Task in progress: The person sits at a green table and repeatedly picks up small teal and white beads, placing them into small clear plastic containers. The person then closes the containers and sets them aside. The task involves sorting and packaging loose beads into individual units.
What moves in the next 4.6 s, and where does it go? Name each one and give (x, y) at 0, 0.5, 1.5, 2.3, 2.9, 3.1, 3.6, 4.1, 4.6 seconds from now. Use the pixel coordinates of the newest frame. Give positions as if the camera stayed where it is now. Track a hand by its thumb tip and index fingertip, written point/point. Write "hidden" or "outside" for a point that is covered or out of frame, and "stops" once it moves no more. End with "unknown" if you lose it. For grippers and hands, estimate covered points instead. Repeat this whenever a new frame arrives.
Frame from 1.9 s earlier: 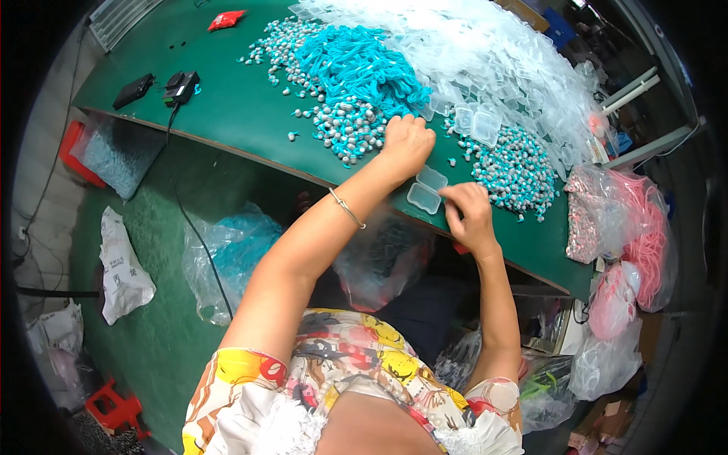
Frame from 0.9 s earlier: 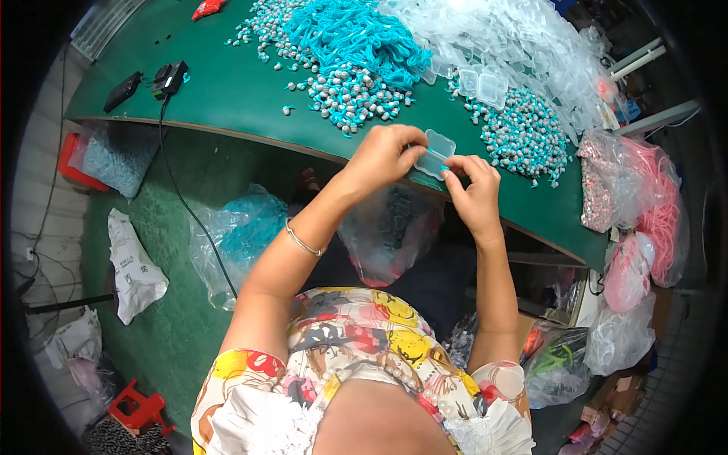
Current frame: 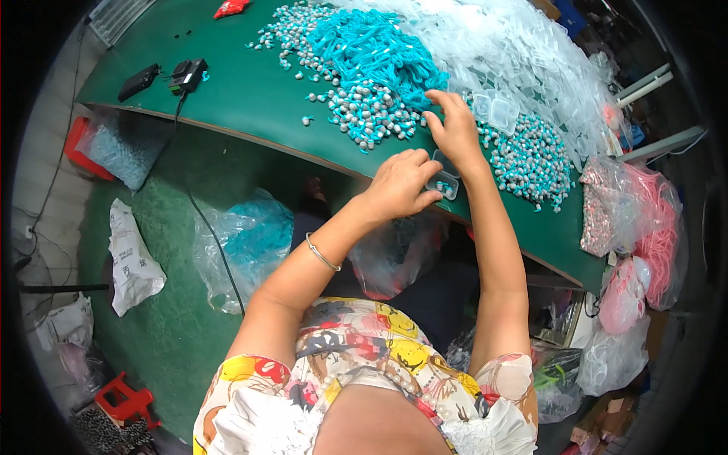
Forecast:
small clear plastic hinged container: (445, 179) (442, 175) (442, 175) (444, 183) (439, 185) (454, 222) hidden hidden hidden
small clear plastic hinged container: (482, 107) (482, 107) (482, 107) (482, 107) (482, 107) (483, 108) (471, 139) (431, 172) (435, 175)
small coiled teal cord: hidden (455, 137) (442, 180) (443, 184) (454, 212) (457, 222) hidden hidden hidden
left hand: (435, 196)/(439, 169) (434, 197)/(435, 169) (433, 197)/(434, 168) (438, 196)/(444, 158) (437, 188)/(426, 182) (450, 228)/(440, 216) (435, 230)/(434, 220) (402, 137)/(401, 137) (404, 141)/(405, 138)
right hand: (428, 110)/(430, 95) (465, 138)/(464, 128) (466, 175)/(463, 168) (461, 175)/(460, 165) (441, 192)/(440, 181) (482, 120)/(493, 98) (467, 152)/(481, 126) (429, 183)/(439, 166) (463, 142)/(464, 139)

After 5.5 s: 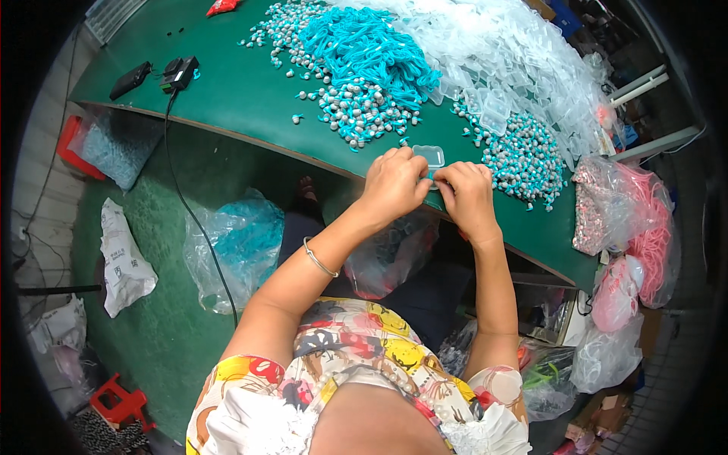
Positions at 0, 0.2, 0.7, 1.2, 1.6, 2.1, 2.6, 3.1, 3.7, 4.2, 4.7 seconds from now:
small clear plastic hinged container: (429, 165) (429, 166) (432, 168) (434, 171) (430, 169) (431, 167) (432, 169) (432, 176) (427, 182) hidden hidden
small coiled teal cord: hidden hidden hidden (429, 101) (438, 170) (427, 174) (431, 177) (432, 179) hidden hidden hidden
left hand: (426, 182)/(419, 174) (428, 185)/(419, 174) (425, 192)/(427, 167) (426, 195)/(429, 170) (425, 195)/(425, 167) (423, 192)/(423, 165) (424, 193)/(423, 166) (427, 193)/(429, 155) (423, 182)/(414, 179) (429, 222)/(422, 206) (404, 147)/(404, 145)
right hand: (439, 181)/(439, 179) (440, 179)/(440, 178) (452, 144)/(449, 137) (426, 107)/(426, 97) (449, 179)/(450, 168) (439, 175)/(440, 169) (454, 178)/(447, 169) (448, 166)/(450, 159) (427, 187)/(426, 178) (438, 96)/(442, 96) (467, 135)/(469, 124)

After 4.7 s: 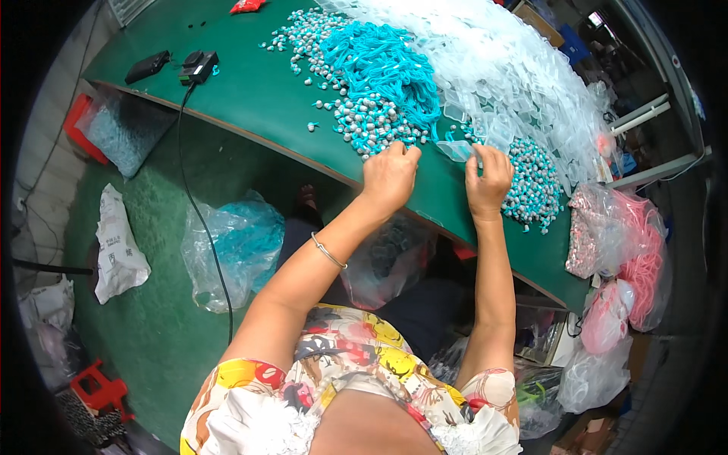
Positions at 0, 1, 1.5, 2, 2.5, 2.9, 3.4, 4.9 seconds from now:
small clear plastic hinged container: (457, 150) (443, 190) (443, 187) (442, 191) (438, 190) (438, 190) (441, 193) (442, 251)
small coiled teal cord: hidden (456, 148) (456, 148) (454, 144) (440, 193) (437, 195) (438, 198) hidden
left hand: (411, 164)/(411, 162) (427, 184)/(428, 176) (428, 196)/(430, 190) (429, 210)/(436, 181) (427, 210)/(433, 180) (427, 210)/(431, 180) (429, 209)/(428, 182) (437, 256)/(428, 244)
right hand: (472, 157)/(475, 146) (466, 165)/(465, 159) (440, 203)/(446, 202) (454, 154)/(460, 147) (453, 202)/(456, 197) (452, 189)/(454, 180) (448, 187)/(459, 178) (501, 147)/(505, 134)

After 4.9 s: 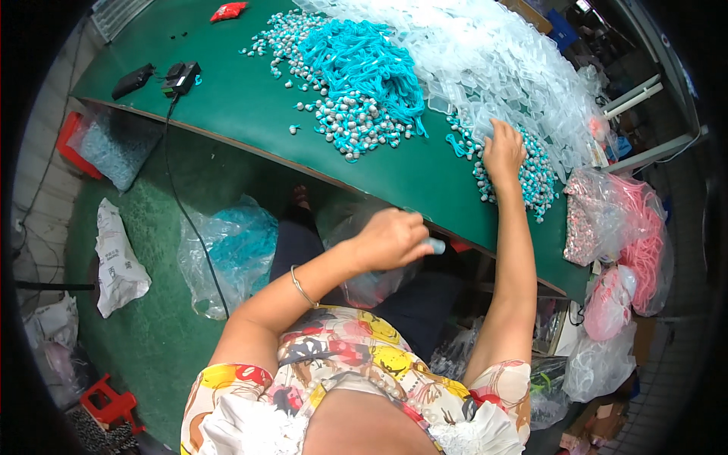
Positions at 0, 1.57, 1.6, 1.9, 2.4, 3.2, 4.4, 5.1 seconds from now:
small clear plastic hinged container: (486, 126) (431, 190) (431, 190) (429, 187) (430, 189) (429, 187) (431, 198) hidden
small coiled teal cord: (455, 144) (455, 144) (455, 144) (455, 144) (455, 145) (427, 192) (432, 198) hidden
teal and white bead: hidden (456, 181) (450, 188) (430, 199) (431, 202) hidden hidden hidden
left hand: (428, 251)/(418, 239) (419, 175)/(421, 171) (420, 187)/(422, 183) (418, 201)/(416, 192) (417, 212)/(418, 191) (416, 206)/(423, 182) (424, 196)/(415, 194) (395, 147)/(394, 143)
right hand: (489, 136)/(491, 123) (458, 183)/(459, 176) (450, 192)/(451, 185) (430, 204)/(433, 197) (455, 151)/(462, 142) (440, 193)/(440, 183) (450, 165)/(439, 171) (448, 190)/(448, 185)

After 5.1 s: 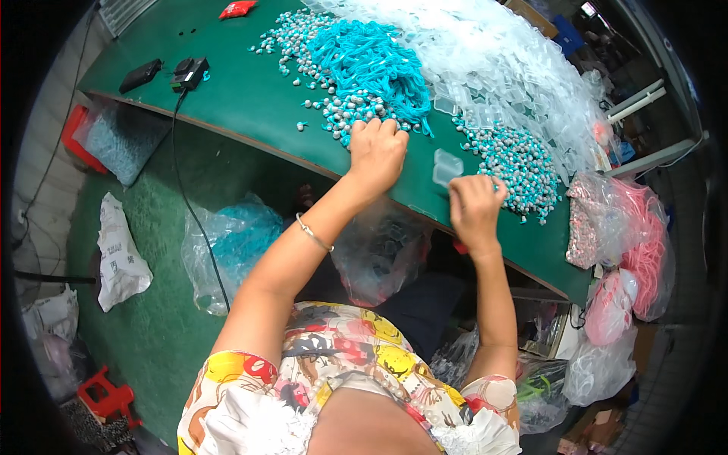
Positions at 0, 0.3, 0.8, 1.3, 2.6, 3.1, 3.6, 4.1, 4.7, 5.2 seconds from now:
small clear plastic hinged container: (447, 169) (435, 183) (435, 183) (437, 177) (434, 182) stops
small coiled teal cord: hidden hidden hidden hidden (448, 177) (431, 186) (435, 189) (436, 190) (435, 191) (434, 197)
left hand: (402, 146)/(400, 143) (397, 145)/(398, 145) (408, 168)/(409, 166) (422, 188)/(425, 184) (425, 203)/(430, 175) (423, 203)/(428, 177) (422, 203)/(429, 180) (419, 205)/(430, 187) stops
right hand: (453, 190)/(453, 186) (463, 168)/(467, 162) (465, 167)/(467, 165) (438, 195)/(442, 192) (458, 185)/(458, 177) (445, 194)/(442, 186) (451, 194)/(452, 186) (445, 190)/(448, 180) (444, 193)/(445, 186) (434, 194)/(434, 193)

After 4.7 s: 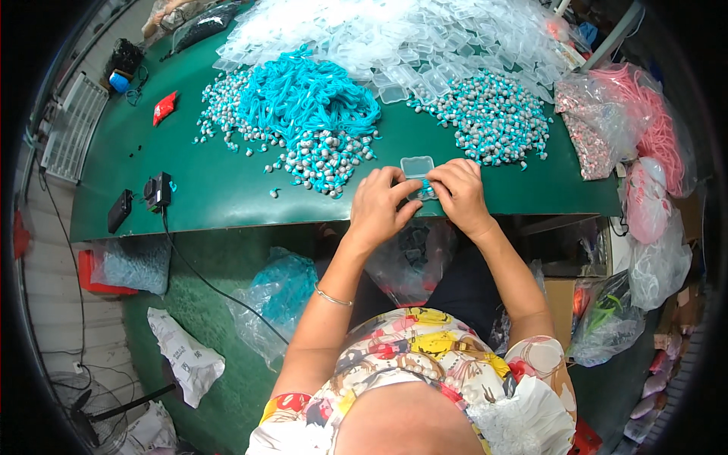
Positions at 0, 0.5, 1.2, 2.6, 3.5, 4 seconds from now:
left hand: (416, 205)/(418, 184) (416, 206)/(418, 185) (418, 203)/(408, 159) (411, 198)/(407, 185) (409, 198)/(404, 168) (406, 198)/(398, 165)
right hand: (434, 182)/(431, 175) (427, 185)/(426, 184) (430, 180)/(430, 160) (432, 200)/(430, 174) (435, 192)/(438, 174) (435, 190)/(433, 175)

